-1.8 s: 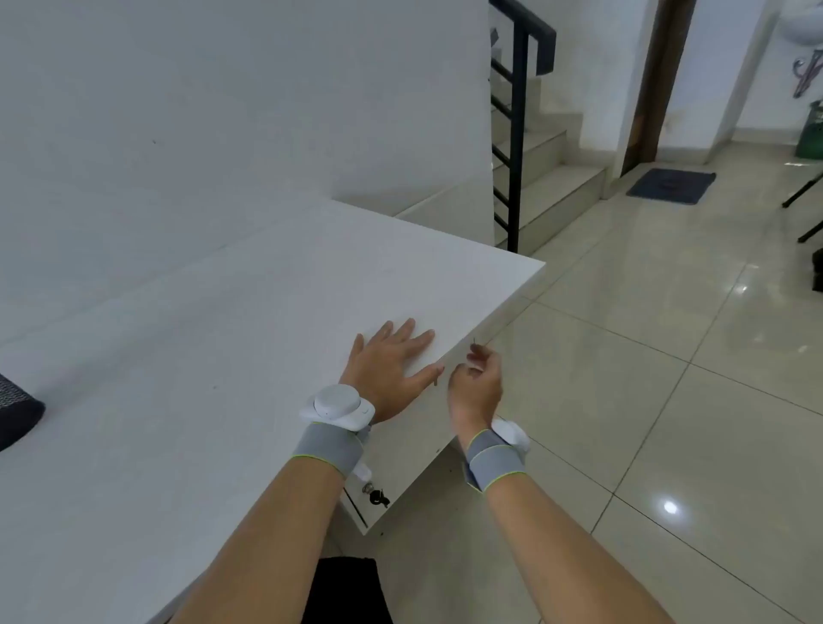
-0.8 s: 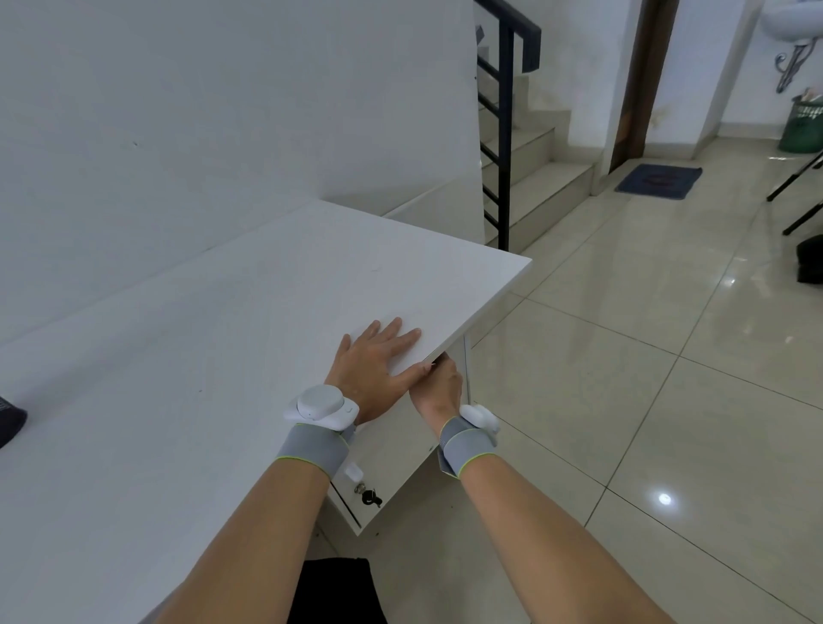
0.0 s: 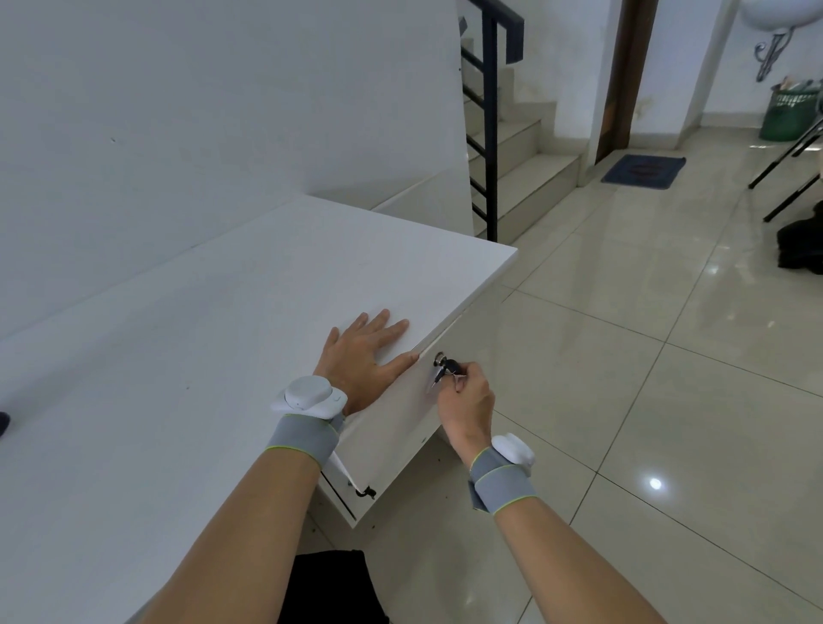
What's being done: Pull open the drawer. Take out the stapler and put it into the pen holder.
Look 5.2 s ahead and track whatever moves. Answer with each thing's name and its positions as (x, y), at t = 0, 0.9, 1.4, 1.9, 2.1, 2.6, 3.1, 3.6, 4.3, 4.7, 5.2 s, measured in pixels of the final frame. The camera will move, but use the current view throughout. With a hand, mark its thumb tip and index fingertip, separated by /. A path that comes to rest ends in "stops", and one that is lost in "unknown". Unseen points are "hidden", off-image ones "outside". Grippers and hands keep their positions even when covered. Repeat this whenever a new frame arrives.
white desk drawer: (405, 396) (435, 391) (441, 398) stops
red stapler: hidden (437, 381) (437, 381) (437, 381) (437, 381) (429, 385) (425, 393) (447, 375) (368, 285) (285, 290) (103, 336)
left hand: (413, 349)/(406, 314) (413, 349)/(404, 315) (413, 348)/(404, 314) (411, 348)/(403, 314) (412, 349)/(402, 314) (412, 347)/(403, 313) (411, 348)/(404, 314) (411, 348)/(405, 315) (369, 324)/(361, 288) (298, 322)/(294, 279) (170, 361)/(147, 316)
right hand: (454, 376)/(448, 372) (489, 405)/(480, 400) (500, 418)/(489, 409) (508, 417)/(498, 396) (523, 404)/(528, 367) (418, 363)/(439, 360) (427, 369)/(441, 356) (455, 344)/(465, 330) (361, 281)/(380, 240) (290, 299)/(299, 251) (154, 344)/(130, 293)

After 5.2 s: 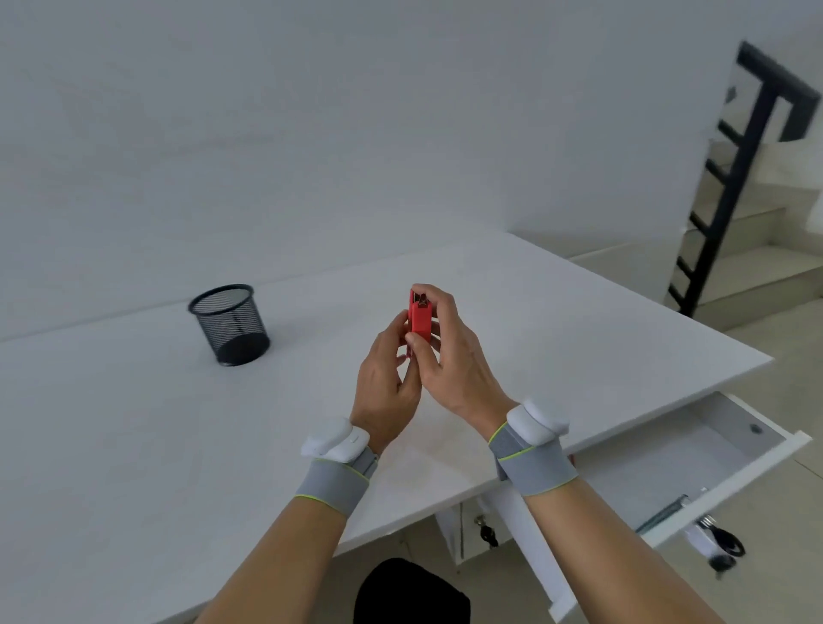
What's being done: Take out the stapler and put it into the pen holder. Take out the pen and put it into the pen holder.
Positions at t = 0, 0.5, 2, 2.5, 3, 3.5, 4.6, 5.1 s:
red stapler: (420, 322) (270, 317) (233, 303) (237, 314) (236, 322) stops
left hand: (415, 351)/(410, 309) (276, 332)/(245, 288) (224, 288)/(220, 272) (224, 288)/(228, 290) (240, 292)/(223, 271) (289, 314)/(279, 289) (571, 429)/(555, 370) (564, 422)/(548, 374)
right hand: (413, 333)/(413, 288) (308, 347)/(295, 305) (267, 376)/(265, 372) (267, 375)/(264, 372) (270, 375)/(268, 374) (291, 378)/(285, 374) (647, 416)/(672, 381) (596, 451)/(627, 454)

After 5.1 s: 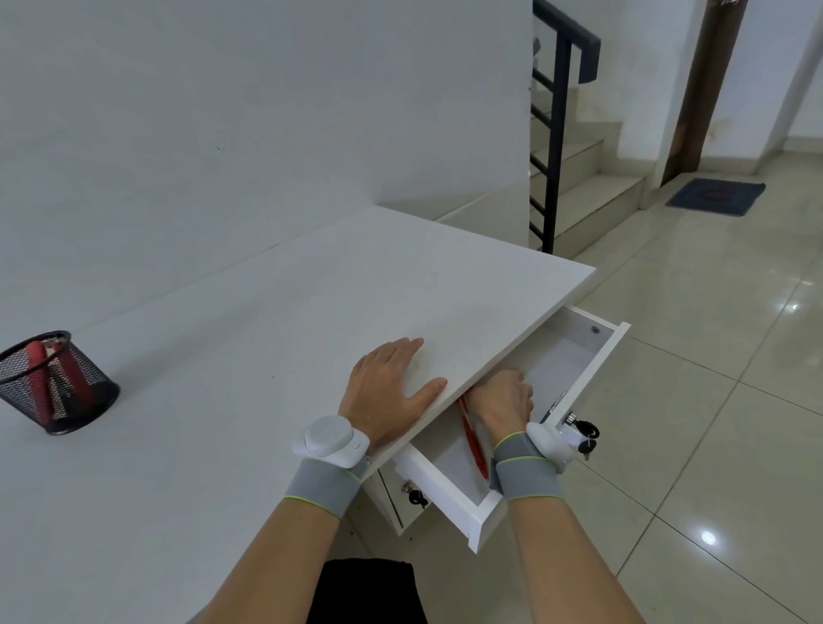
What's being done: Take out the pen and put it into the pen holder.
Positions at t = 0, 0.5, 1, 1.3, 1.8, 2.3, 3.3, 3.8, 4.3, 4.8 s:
red pen: (472, 437) (476, 443) (509, 391) (458, 295) (385, 285) (376, 301) (373, 323) (373, 326) (380, 329) (346, 315)
blue pen: hidden hidden hidden hidden hidden hidden hidden hidden (522, 434) (405, 298)
left hand: (440, 374)/(420, 334) (439, 376)/(422, 341) (438, 371)/(421, 332) (436, 355)/(412, 307) (398, 331)/(371, 272) (385, 337)/(369, 295) (378, 349)/(360, 307) (378, 355)/(362, 311) (386, 357)/(370, 314) (364, 340)/(346, 313)
right hand: (479, 389)/(505, 383) (479, 392)/(479, 392) (513, 355)/(529, 319) (462, 284)/(473, 231) (384, 287)/(385, 234) (374, 303)/(370, 253) (486, 471)/(504, 472) (489, 443)/(510, 453) (466, 462)/(465, 469) (448, 241)/(435, 247)

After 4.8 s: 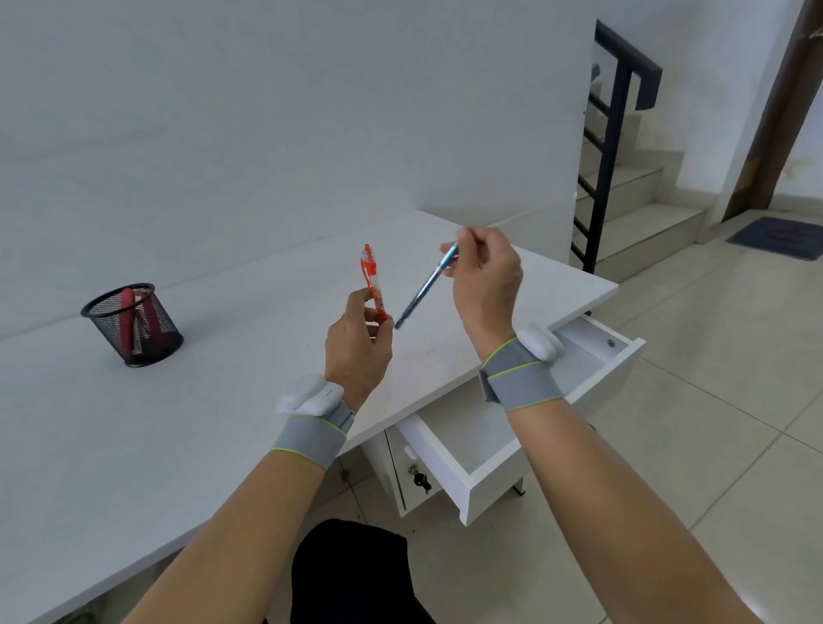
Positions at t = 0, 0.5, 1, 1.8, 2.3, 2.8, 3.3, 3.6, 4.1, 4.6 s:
red pen: (375, 292) (365, 293) (366, 300) (356, 286) (337, 282) (149, 288) (59, 271) (63, 255) (104, 271) (139, 302)
blue pen: (428, 284) (384, 287) (364, 292) (361, 277) (344, 275) (159, 280) (72, 266) (75, 251) (111, 264) (148, 295)
left hand: (388, 317)/(376, 292) (379, 307)/(364, 288) (380, 307)/(353, 283) (376, 292)/(350, 278) (357, 295)/(333, 279) (170, 300)/(140, 292) (80, 281)/(53, 277) (85, 264)/(60, 258) (118, 279)/(95, 273) (138, 285)/(120, 299)
right hand: (471, 238)/(459, 242) (426, 307)/(416, 309) (400, 317)/(388, 319) (409, 324)/(399, 339) (400, 321)/(391, 324) (242, 341)/(237, 351) (178, 351)/(181, 362) (176, 353)/(179, 361) stops

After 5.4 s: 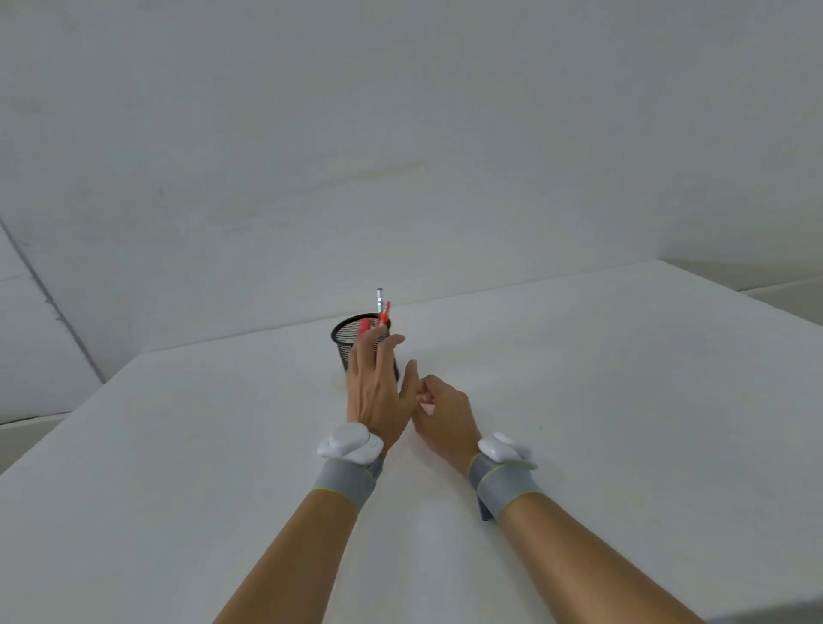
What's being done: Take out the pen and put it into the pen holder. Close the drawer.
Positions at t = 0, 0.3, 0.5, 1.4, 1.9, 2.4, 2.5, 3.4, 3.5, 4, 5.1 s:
white desk drawer: (772, 614) (772, 614) (772, 614) (772, 614) (772, 614) outside outside outside outside (820, 589) outside
left hand: (416, 367)/(405, 344) (475, 382)/(469, 359) (546, 404)/(543, 375) outside outside outside outside outside stops
right hand: (421, 402)/(417, 403) (485, 390)/(487, 373) (564, 404)/(561, 379) outside outside outside outside outside outside outside outside

